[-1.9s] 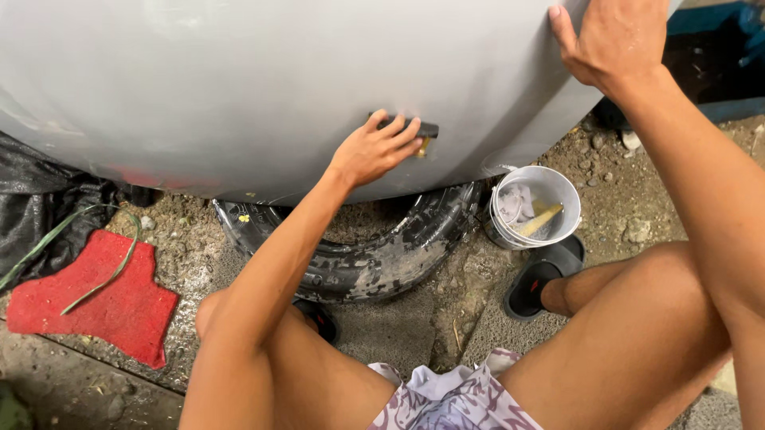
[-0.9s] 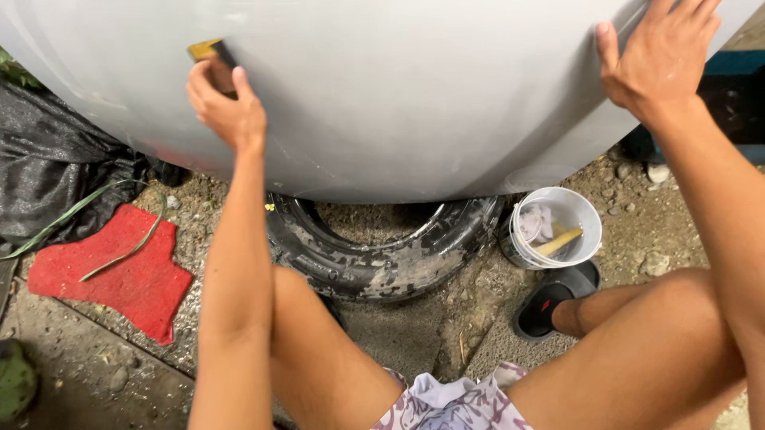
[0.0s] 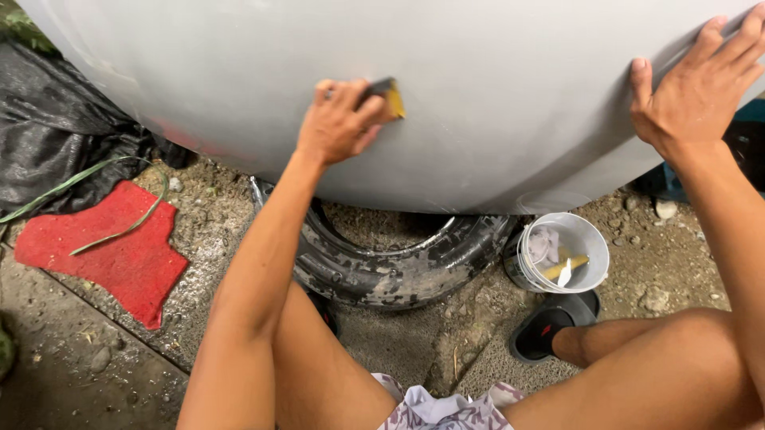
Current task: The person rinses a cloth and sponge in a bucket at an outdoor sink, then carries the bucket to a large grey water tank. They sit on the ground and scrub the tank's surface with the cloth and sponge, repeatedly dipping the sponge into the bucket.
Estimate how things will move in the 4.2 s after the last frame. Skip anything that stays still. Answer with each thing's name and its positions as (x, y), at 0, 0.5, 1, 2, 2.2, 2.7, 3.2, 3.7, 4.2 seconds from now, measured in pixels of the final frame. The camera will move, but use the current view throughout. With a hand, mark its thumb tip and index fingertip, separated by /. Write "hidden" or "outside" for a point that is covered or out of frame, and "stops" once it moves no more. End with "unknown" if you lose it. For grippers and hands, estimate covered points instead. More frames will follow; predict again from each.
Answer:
yellow sponge block wrapped in black sandpaper: (375, 103) (384, 91) (429, 138) (408, 132) (406, 129) (428, 144) outside outside outside
left hand: (379, 122)/(378, 101) (396, 114)/(365, 62) (438, 146)/(404, 105) (410, 130)/(402, 139) (410, 129)/(399, 135) (361, 119)/(339, 53) (385, 141)/(342, 64) (399, 139)/(348, 63) (402, 142)/(353, 65)
right hand: (647, 76)/(723, 22) (552, 93)/(577, 63) (431, 152)/(431, 113) (427, 150)/(409, 120) (423, 146)/(406, 115) (434, 157)/(413, 143) (513, 13)/outside outside (453, 15)/outside

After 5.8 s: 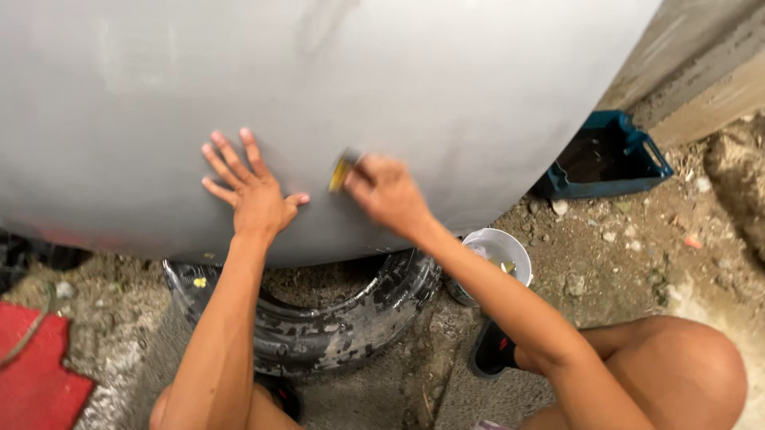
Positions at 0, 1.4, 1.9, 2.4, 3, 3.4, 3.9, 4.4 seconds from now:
yellow sponge block wrapped in black sandpaper: (353, 174) outside outside (476, 7) (585, 65) (459, 196) (438, 163) (494, 176)
left hand: (311, 196)/(235, 133) (299, 206)/(219, 142) (298, 208)/(219, 147) (303, 204)/(224, 141) (302, 197)/(223, 136) (292, 202)/(213, 142) stops
right hand: (364, 184)/(362, 169) outside unknown

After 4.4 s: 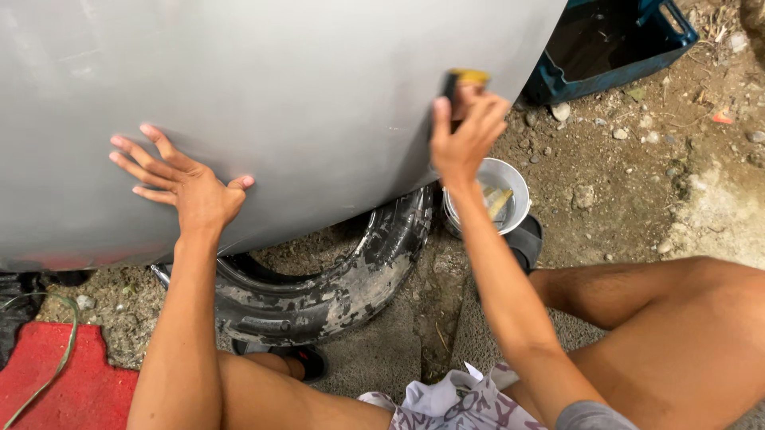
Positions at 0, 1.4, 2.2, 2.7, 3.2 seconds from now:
yellow sponge block wrapped in black sandpaper: (466, 93) (468, 149) (483, 152) (372, 210) (282, 243)
left hand: (255, 177)/(140, 139) (258, 178)/(148, 138) (260, 184)/(151, 141) (266, 172)/(159, 131) (261, 180)/(184, 135)
right hand: (438, 97)/(472, 94) (454, 141)/(480, 134) (495, 127)/(506, 130) (385, 181)/(394, 188) (287, 226)/(270, 224)

